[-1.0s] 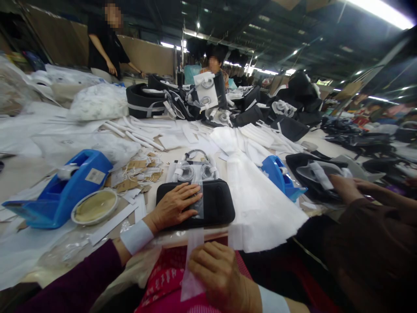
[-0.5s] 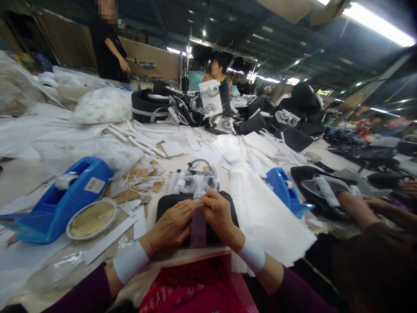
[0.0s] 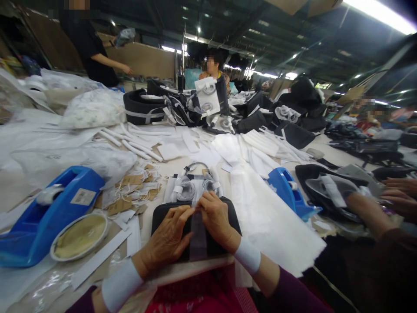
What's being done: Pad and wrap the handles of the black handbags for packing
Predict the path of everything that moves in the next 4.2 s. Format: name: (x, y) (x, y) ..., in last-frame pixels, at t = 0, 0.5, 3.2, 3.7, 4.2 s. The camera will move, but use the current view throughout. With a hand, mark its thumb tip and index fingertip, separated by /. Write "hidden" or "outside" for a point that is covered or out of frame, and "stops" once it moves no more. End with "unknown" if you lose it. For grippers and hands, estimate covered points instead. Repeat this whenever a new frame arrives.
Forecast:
left hand: (189, 231)/(195, 211) (193, 235)/(200, 218) unknown
right hand: (201, 205)/(199, 211) (201, 204)/(199, 208) (328, 199)/(325, 196) (322, 224)/(325, 229) (217, 208)/(221, 213)

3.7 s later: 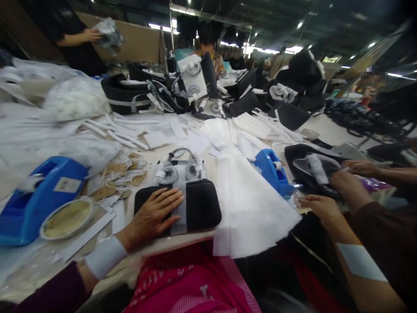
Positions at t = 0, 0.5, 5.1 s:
right hand: (300, 201)/(303, 205) (192, 189)/(195, 194) (298, 201)/(304, 206)

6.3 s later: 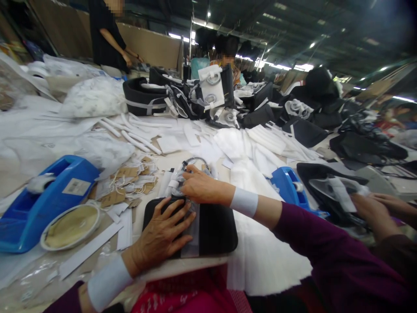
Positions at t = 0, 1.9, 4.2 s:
black handbag with wrapped handles: (190, 219) (190, 218) (195, 212)
translucent white wrapping strip: (192, 230) (191, 222) (202, 214)
right hand: (186, 194)/(191, 195) (218, 202)/(218, 195) (237, 199)/(226, 189)

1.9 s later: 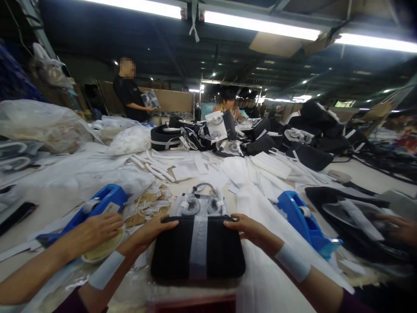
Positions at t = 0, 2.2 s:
black handbag with wrapped handles: (199, 239) (202, 231)
translucent white wrapping strip: (199, 243) (208, 233)
right hand: (223, 223)/(225, 219) (238, 219)/(230, 212)

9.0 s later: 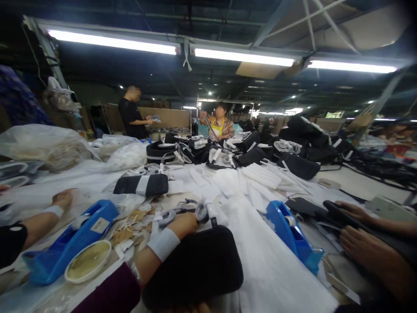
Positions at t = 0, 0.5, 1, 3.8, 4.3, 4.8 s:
black handbag with white foam padding: hidden (194, 250) (189, 242) (183, 230) (186, 240) (186, 242)

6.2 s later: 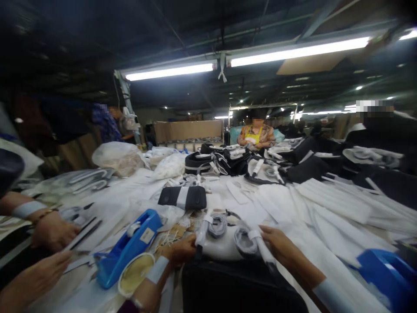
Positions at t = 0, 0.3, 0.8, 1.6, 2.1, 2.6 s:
black handbag with white foam padding: (236, 274) (227, 265) (238, 283) (231, 285) (234, 289) (234, 289)
left hand: (197, 253)/(205, 247) (194, 253)/(207, 242) (203, 249)/(202, 251) (202, 253)/(211, 248) (188, 265)/(206, 246) (195, 273)/(199, 241)

